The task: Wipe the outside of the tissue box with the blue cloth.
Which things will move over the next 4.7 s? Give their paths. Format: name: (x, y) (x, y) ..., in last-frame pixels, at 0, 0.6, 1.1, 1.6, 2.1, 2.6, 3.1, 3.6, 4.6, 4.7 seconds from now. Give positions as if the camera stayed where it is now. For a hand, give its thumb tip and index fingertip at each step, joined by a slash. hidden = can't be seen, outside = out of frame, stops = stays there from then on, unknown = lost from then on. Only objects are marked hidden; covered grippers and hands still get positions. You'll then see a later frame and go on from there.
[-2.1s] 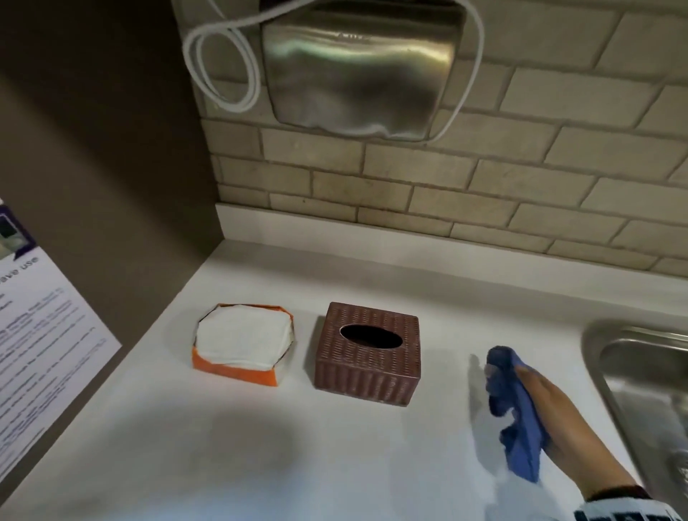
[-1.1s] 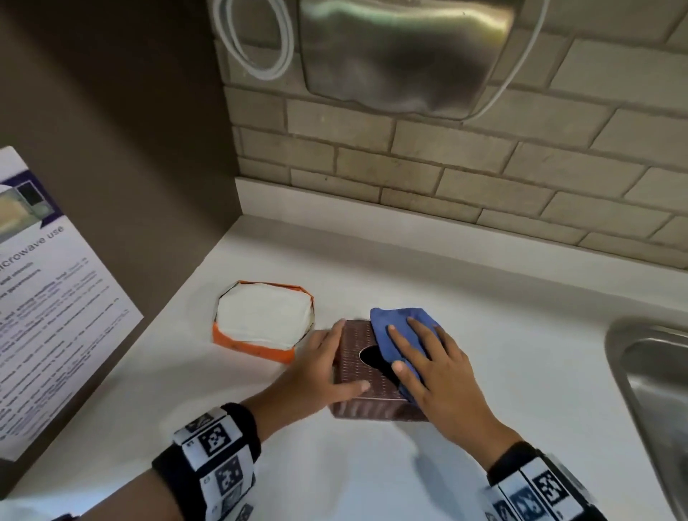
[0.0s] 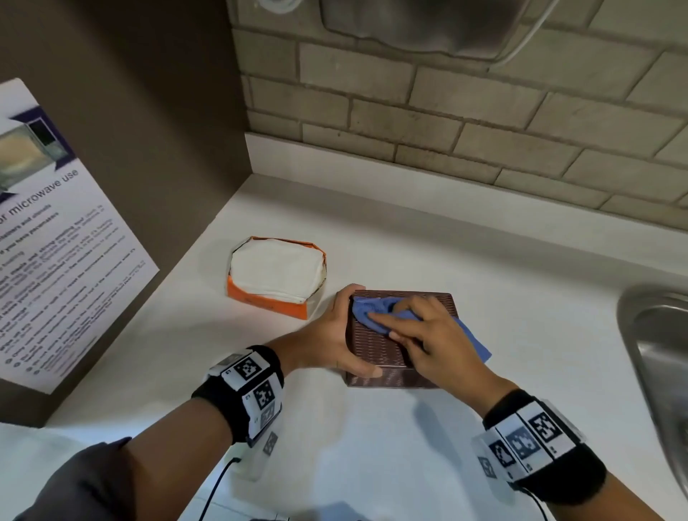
blue cloth: (392, 316) (390, 319) (395, 318) (413, 331) (405, 326) (416, 314) (412, 315) (395, 315) (464, 340) (443, 354)
right hand: (393, 330)/(373, 312) (375, 332)/(369, 303) (383, 340)/(368, 316) (402, 357)/(383, 338) (402, 355)/(388, 330) (416, 317)/(405, 297) (398, 326)/(401, 289) (403, 344)/(387, 313) (473, 350)/(455, 330) (441, 335)/(430, 306)

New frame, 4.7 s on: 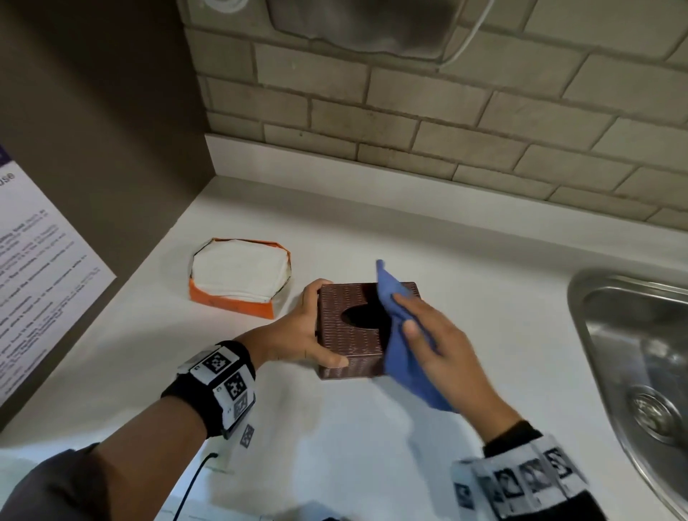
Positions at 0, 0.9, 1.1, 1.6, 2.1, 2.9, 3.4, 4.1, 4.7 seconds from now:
blue cloth: (402, 342) (379, 305) (356, 309) (417, 308) (437, 319) (381, 292) (355, 303) (384, 290) (355, 288)
brown woven tissue box: (365, 330) (358, 327) (369, 326) (366, 324) (372, 330) (364, 316) (369, 318) (369, 320) (376, 314)
flat brown box lid: hidden hidden hidden hidden hidden hidden hidden (375, 346) (342, 355)
left hand: (346, 361)/(336, 283) (347, 362)/(333, 279) (343, 363)/(333, 282) (350, 360)/(334, 279) (355, 300)/(332, 277) (362, 352)/(345, 282) (347, 347)/(343, 281) stops
right hand: (399, 323)/(389, 297) (378, 317)/(369, 296) (356, 325)/(346, 302) (422, 307)/(417, 279) (422, 310)/(449, 263) (367, 309)/(354, 277) (347, 311)/(336, 274) (385, 279)/(378, 260) (329, 325)/(327, 284)

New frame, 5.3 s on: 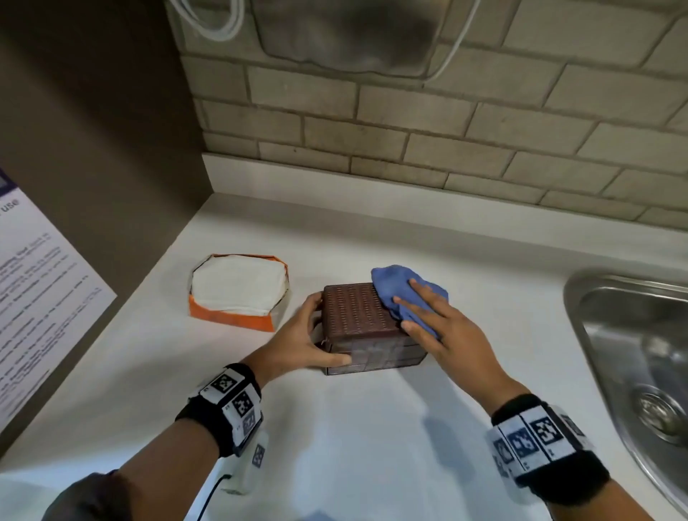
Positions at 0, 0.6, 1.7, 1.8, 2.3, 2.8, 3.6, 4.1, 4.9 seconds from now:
blue cloth: (404, 294) (371, 299) (455, 319) (456, 319) (410, 309) (365, 298) (402, 284) (394, 299) (439, 337)
brown woven tissue box: (369, 328) (377, 326) (379, 325) (378, 322) (379, 338) (361, 349) (372, 332) (363, 344) (375, 335)
flat brown box lid: (373, 354) (343, 368) (383, 348) (381, 347) (382, 370) (362, 375) (377, 366) (360, 377) (379, 356)
left hand: (348, 363)/(336, 295) (343, 367)/(335, 301) (343, 369)/(344, 304) (346, 373)/(344, 300) (383, 363)/(365, 286) (363, 363)/(353, 288) (369, 365)/(352, 288) (374, 363)/(356, 290) (364, 381)/(350, 309)
right hand: (404, 322)/(396, 296) (346, 325)/(342, 306) (435, 350)/(437, 260) (431, 347)/(439, 249) (405, 346)/(383, 285) (349, 329)/(345, 299) (393, 315)/(386, 287) (361, 332)/(353, 304) (405, 341)/(415, 257)

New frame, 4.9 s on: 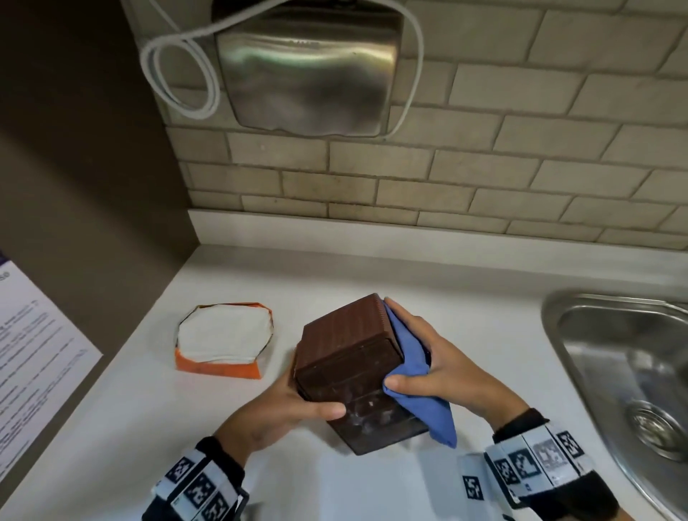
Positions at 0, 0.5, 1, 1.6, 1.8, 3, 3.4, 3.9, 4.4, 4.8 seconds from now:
blue cloth: (414, 371) (380, 371) (385, 366) (429, 379) (446, 385) (364, 326) (380, 327) (419, 364) (422, 366) (415, 406)
brown woven tissue box: (355, 374) (368, 391) (369, 389) (372, 386) (370, 379) (357, 388) (359, 381) (352, 356) (346, 355) (356, 360)
flat brown box lid: (360, 395) (377, 424) (365, 425) (377, 416) (375, 401) (365, 423) (366, 412) (357, 380) (354, 362) (361, 357)
left hand: (347, 422)/(333, 349) (355, 417)/(353, 348) (347, 415)/(350, 361) (351, 419)/(339, 349) (339, 405)/(332, 347) (361, 406)/(349, 334) (350, 405)/(336, 330) (331, 365)/(323, 307) (320, 338)/(325, 316) (333, 337)/(337, 330)
right hand: (382, 378)/(386, 295) (369, 413)/(351, 342) (367, 379)/(357, 348) (419, 361)/(416, 328) (431, 362)/(425, 343) (349, 360)/(342, 328) (371, 339)/(365, 307) (414, 340)/(389, 312) (401, 351)/(394, 311) (406, 349)/(386, 342)

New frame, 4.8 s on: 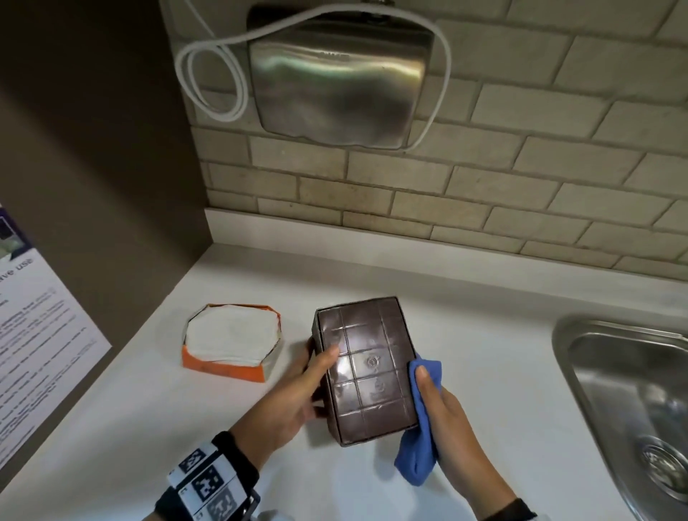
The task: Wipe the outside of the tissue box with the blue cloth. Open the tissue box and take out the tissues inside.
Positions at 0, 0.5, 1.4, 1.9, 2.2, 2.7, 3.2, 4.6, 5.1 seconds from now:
blue cloth: (420, 424) (387, 374) (382, 357) (387, 336) (452, 340) (458, 381) (469, 383) stops
brown woven tissue box: (363, 372) (357, 399) (351, 415) (368, 414) (363, 403) (353, 402) (360, 410) (369, 373) (370, 374)
flat brown box lid: (368, 370) (355, 390) (346, 410) (368, 405) (363, 393) (354, 391) (363, 404) (372, 356) (372, 356)
left hand: (342, 347)/(346, 340) (340, 357)/(359, 376) (339, 355)/(355, 369) (350, 367)/(362, 389) (339, 360)/(349, 382) (329, 356)/(337, 381) (342, 360)/(355, 387) (342, 401)/(334, 342) (348, 411)/(319, 323)
right hand: (414, 365)/(394, 355) (362, 421)/(362, 369) (339, 385)/(344, 349) (373, 355)/(374, 333) (436, 339)/(445, 329) (430, 390)/(446, 394) (402, 353)/(391, 335) (398, 382)/(426, 349) (441, 409)/(422, 370)

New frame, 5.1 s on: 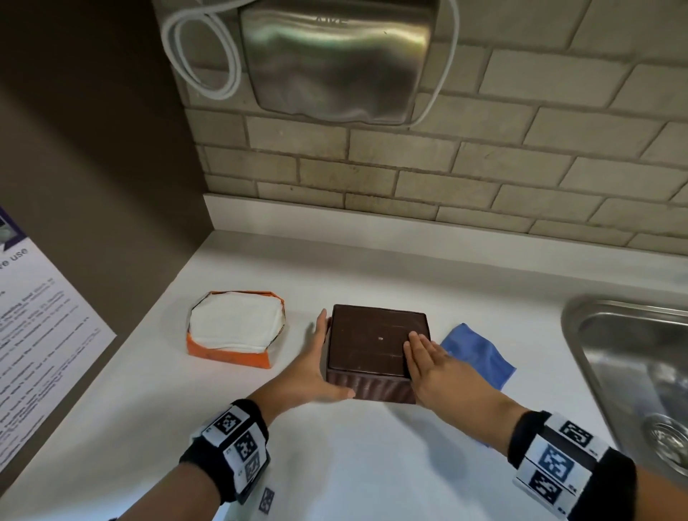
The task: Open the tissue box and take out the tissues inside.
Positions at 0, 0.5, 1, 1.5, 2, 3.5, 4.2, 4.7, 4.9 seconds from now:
flat brown box lid: (378, 341) (379, 342) (379, 346) (376, 329) (383, 286) (281, 402) stops
left hand: (355, 396)/(324, 308) (357, 392)/(326, 302) (354, 398)/(332, 308) (349, 397)/(328, 307) (323, 287)/(330, 270) (254, 364)/(264, 373) (230, 323)/(204, 312) (230, 319)/(198, 317) (232, 318)/(215, 318)
right hand: (449, 392)/(429, 353) (452, 383)/(423, 354) (459, 386)/(415, 353) (439, 375)/(414, 336) (448, 289)/(425, 269) (445, 388)/(445, 356) (253, 317)/(272, 324) (256, 326)/(279, 316) (258, 328)/(278, 315)

